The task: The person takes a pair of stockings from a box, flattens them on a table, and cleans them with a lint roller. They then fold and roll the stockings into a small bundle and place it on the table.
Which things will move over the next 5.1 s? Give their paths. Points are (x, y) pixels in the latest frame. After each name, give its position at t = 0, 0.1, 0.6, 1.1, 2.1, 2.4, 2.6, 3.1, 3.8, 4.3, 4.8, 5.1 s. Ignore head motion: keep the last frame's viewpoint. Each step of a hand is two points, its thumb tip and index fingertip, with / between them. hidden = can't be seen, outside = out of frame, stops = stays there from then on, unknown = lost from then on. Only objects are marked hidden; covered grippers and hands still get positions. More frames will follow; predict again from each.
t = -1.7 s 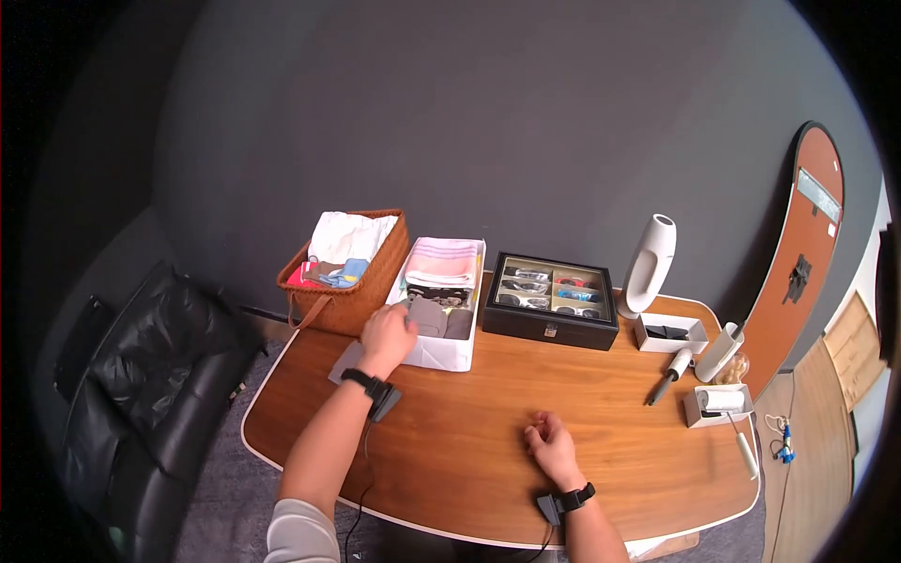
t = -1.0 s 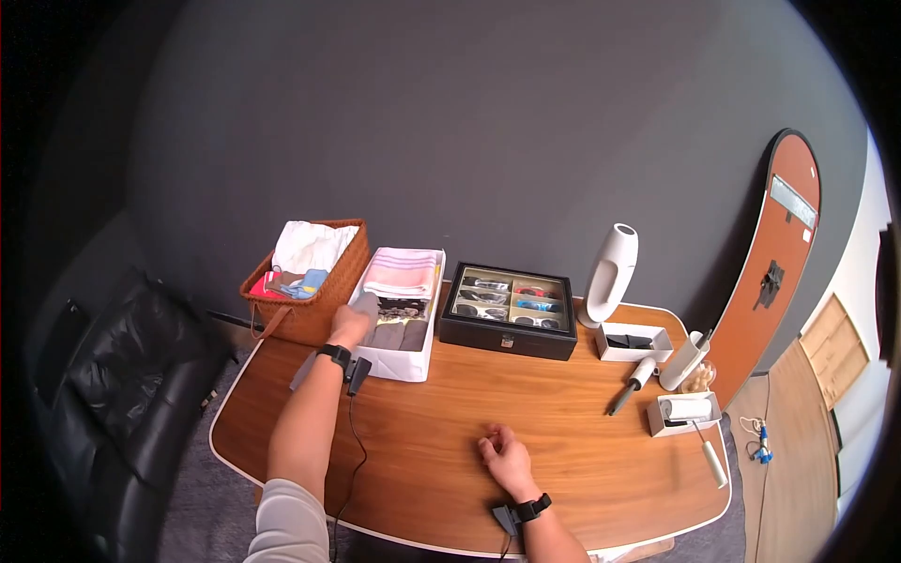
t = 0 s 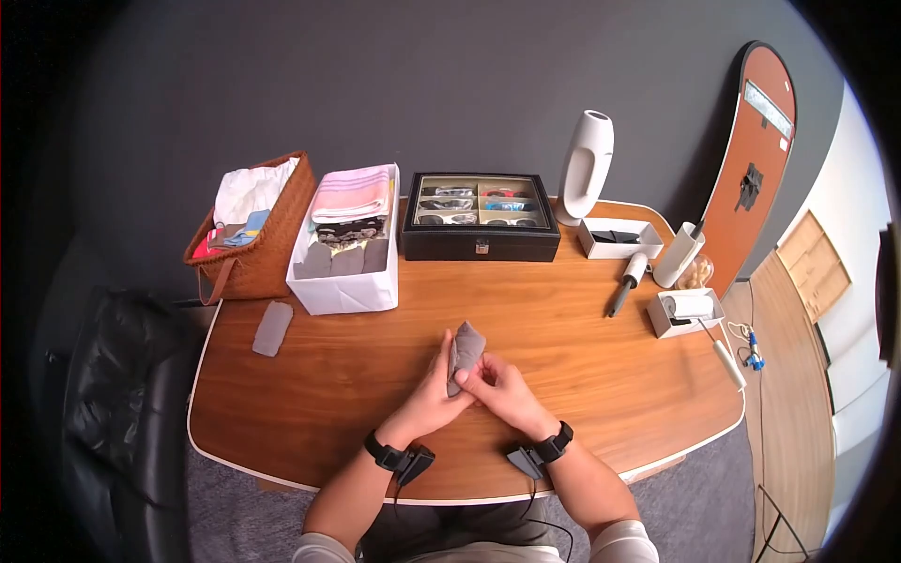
gray stockings: (466, 353) (462, 353) (463, 361) (461, 363) (427, 361) (452, 364) (444, 362) (441, 363) (439, 368) (432, 369) (436, 371) (453, 367)
left hand: (479, 390)/(446, 330) (468, 377)/(450, 332) (443, 364)/(447, 349) (424, 356)/(435, 352) (373, 352)/(375, 358) (369, 350)/(371, 356) (363, 349)/(366, 353) (317, 356)/(320, 357) (336, 347)/(331, 355) (334, 343)/(331, 353) (322, 343)/(317, 356) (315, 343)/(309, 357)
right hand: (461, 371)/(465, 379) (472, 358)/(469, 377) (468, 370)/(467, 365) (490, 359)/(510, 337) (481, 371)/(489, 339) (544, 347)/(557, 323) (506, 367)/(515, 336) (565, 336)/(571, 322) (543, 352)/(548, 326) (528, 361)/(536, 344) (551, 357)/(561, 339) (611, 334)/(617, 324)

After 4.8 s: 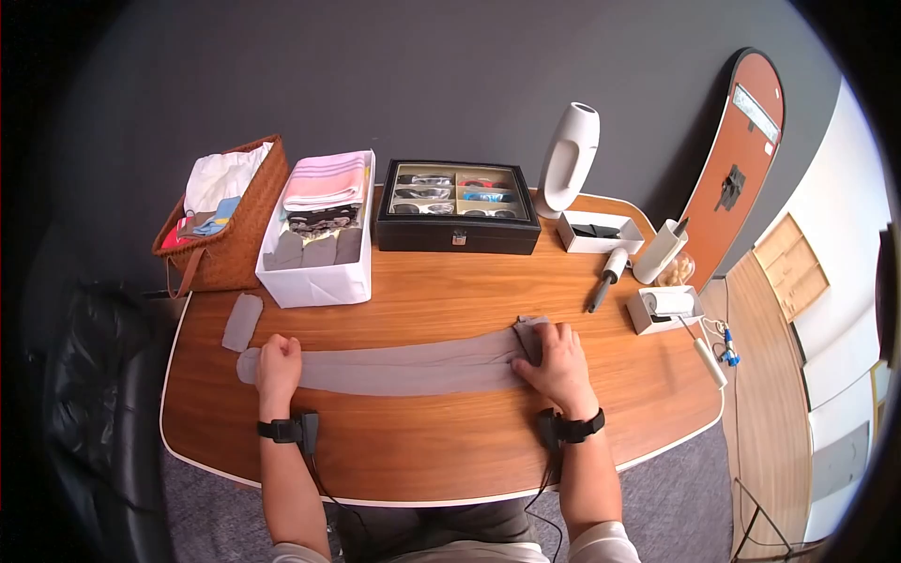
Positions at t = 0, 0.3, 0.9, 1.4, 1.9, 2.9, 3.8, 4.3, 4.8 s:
gray stockings: (411, 367) (429, 363) (434, 365) (438, 372) (434, 382) (448, 381) (447, 385) (452, 389) (453, 391)
left hand: (293, 338)/(287, 352) (285, 338)/(280, 352) (276, 344)/(271, 356) (266, 353)/(260, 364) (278, 350)/(269, 363) (302, 354)/(290, 369) (293, 362)/(282, 376) stops
right hand: (531, 354)/(542, 335) (592, 330)/(598, 320) (598, 337)/(600, 330) (602, 353)/(604, 344) (576, 365)/(591, 356) (636, 359)/(635, 357) (669, 357)/(671, 355) (626, 364)/(637, 360) (645, 365)/(643, 364)

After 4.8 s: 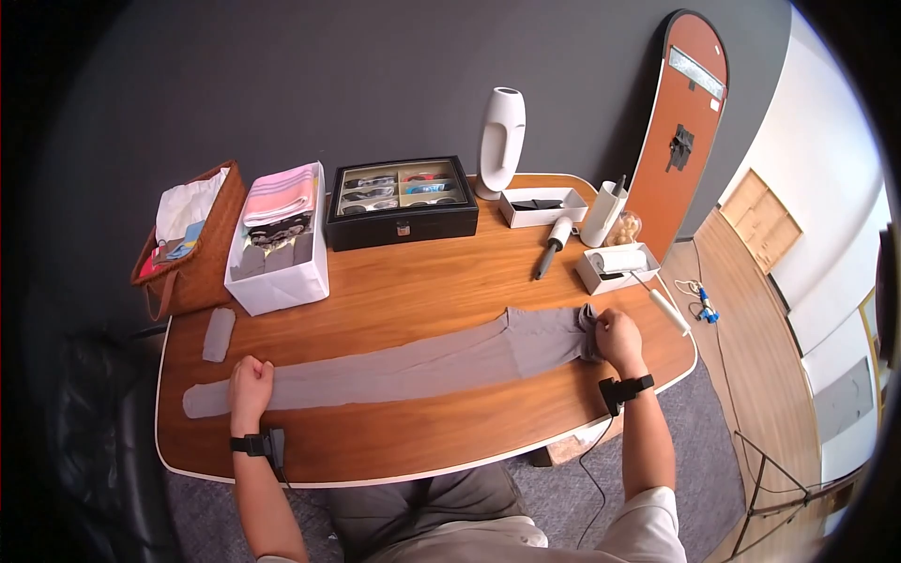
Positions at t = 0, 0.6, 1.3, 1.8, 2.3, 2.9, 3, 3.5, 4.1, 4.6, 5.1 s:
gray stockings: (411, 367) (418, 366) (391, 377) (406, 371) (399, 375) (389, 379) (390, 379) (390, 378) (385, 382) (427, 378) (410, 370)
left hand: (266, 363)/(258, 375) (266, 364)/(257, 374) (340, 384)/(339, 377) (361, 363)/(357, 352) (359, 355)/(354, 354) (307, 370)/(300, 364) (314, 369)/(308, 364) (304, 357)/(298, 354) (237, 366)/(228, 365) (242, 393)/(240, 386) (216, 386)/(214, 385)
right hand: (601, 322)/(600, 322) (588, 332)/(600, 328) (501, 325)/(499, 316) (536, 362)/(535, 329) (553, 373)/(549, 335) (569, 372)/(562, 337) (569, 372)/(562, 337) (574, 373)/(567, 338) (583, 370)/(577, 341) (542, 353)/(538, 347) (554, 348)/(552, 345)

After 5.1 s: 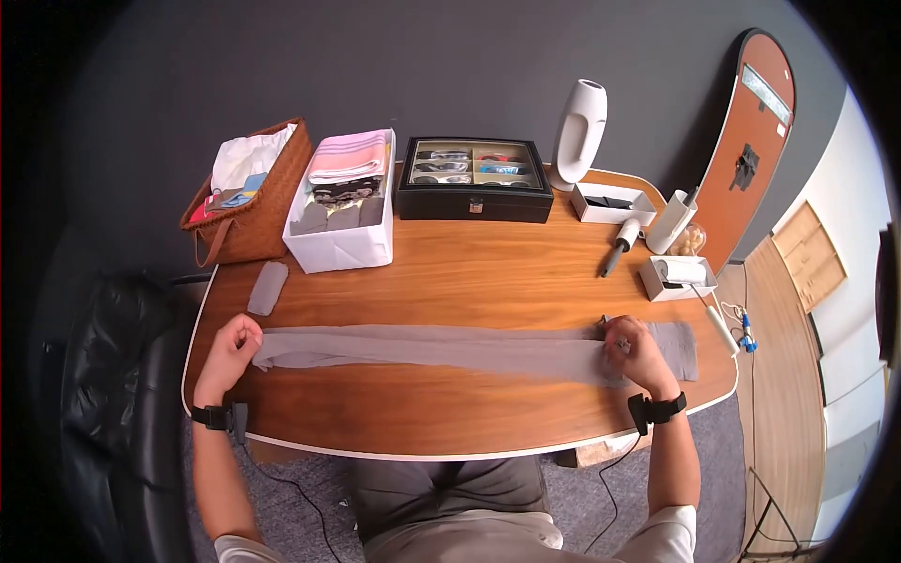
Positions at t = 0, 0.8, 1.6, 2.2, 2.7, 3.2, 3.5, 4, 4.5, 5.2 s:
gray stockings: (472, 349) (462, 345) (452, 345) (501, 348) (495, 349) (478, 344) (480, 348) (476, 354) (475, 357) (464, 347)
left hand: (259, 339)/(258, 338) (265, 346)/(272, 320) (272, 353)/(275, 340) (483, 386)/(483, 356) (433, 326)/(434, 323) (336, 305)/(335, 296) (326, 293)/(325, 283) (320, 340)/(319, 335) (309, 370)/(314, 364) (389, 331)/(385, 328)
right hand: (613, 348)/(611, 344) (600, 337)/(600, 332) (560, 363)/(560, 359) (574, 351)/(576, 351) (586, 344)/(588, 344) (582, 344)/(583, 344) (582, 336)/(584, 335) (560, 377)/(561, 373) (563, 349)/(563, 340) (577, 336)/(580, 331)

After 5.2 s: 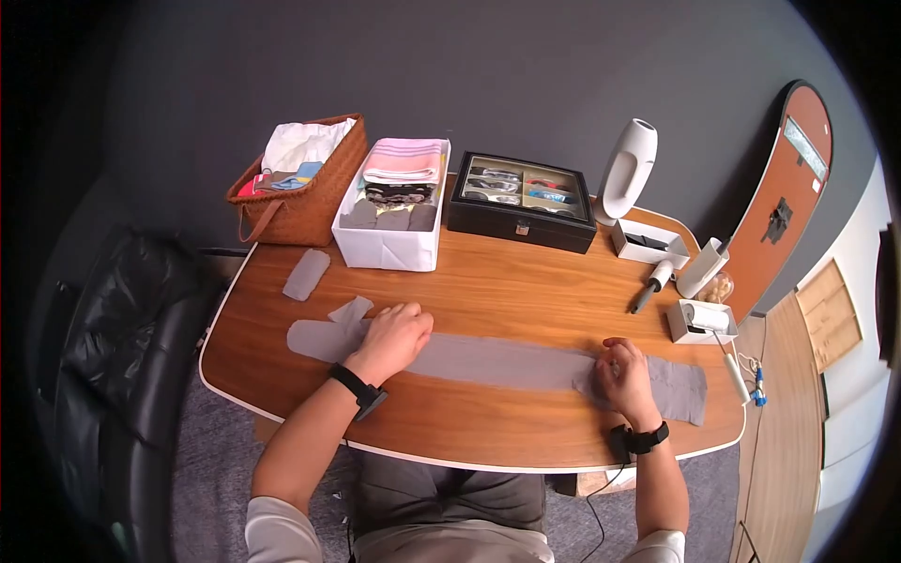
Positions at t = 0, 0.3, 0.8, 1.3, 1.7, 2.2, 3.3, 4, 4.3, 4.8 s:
gray stockings: (496, 362) (495, 357) (485, 355) (503, 354) (507, 356) (449, 348) (490, 360) (500, 358) (499, 357) (520, 361)
left hand: (426, 336)/(422, 332) (423, 324)/(420, 322) (347, 327)/(334, 321) (355, 308)/(359, 290) (353, 299)/(350, 293) (335, 303)/(331, 299) (326, 288)/(326, 281) (313, 313)/(320, 290) (301, 321)/(312, 289) (304, 281)/(310, 249)
right hand: (602, 366)/(605, 362) (605, 361)/(608, 354) (592, 400)/(611, 362) (460, 382)/(454, 362) (459, 378)/(456, 371) (454, 374)/(457, 362) (413, 371)/(421, 357) (429, 376)/(429, 370) (427, 379)/(426, 374) (434, 355)/(435, 345)

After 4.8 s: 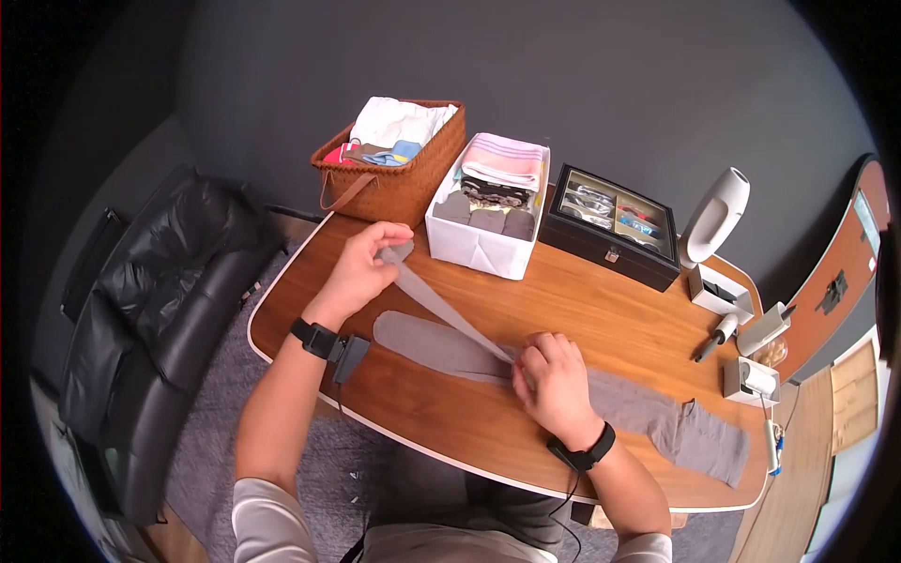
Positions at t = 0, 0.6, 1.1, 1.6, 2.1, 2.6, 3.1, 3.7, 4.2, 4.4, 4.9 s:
gray stockings: (598, 393) (546, 381) (552, 385) (553, 381) (549, 376) (564, 381) (599, 394) (552, 383) (545, 405) stops
white lint roller with long white handle: (760, 381) (760, 381) (760, 381) (760, 381) (760, 381) (760, 381) (760, 381) (765, 378) (761, 340) (588, 322) (398, 324)
left hand: (393, 267)/(407, 235) (381, 314)/(384, 292) (425, 343)/(397, 301) (425, 341)/(419, 310) (506, 369)/(520, 345) (493, 371)/(515, 339) (502, 367)/(509, 328) (639, 434)/(636, 392) (479, 332)/(479, 333) (357, 288)/(380, 285) (352, 289)/(381, 285)
right hand: (519, 371)/(524, 362) (570, 377)/(573, 370) (575, 375)/(578, 371) (574, 370)/(578, 366) (563, 405)/(567, 383) (559, 422)/(577, 381) (738, 411)/(752, 398) (770, 437)/(774, 438) (754, 423)/(759, 421) (633, 400)/(648, 393) (460, 362)/(482, 352)

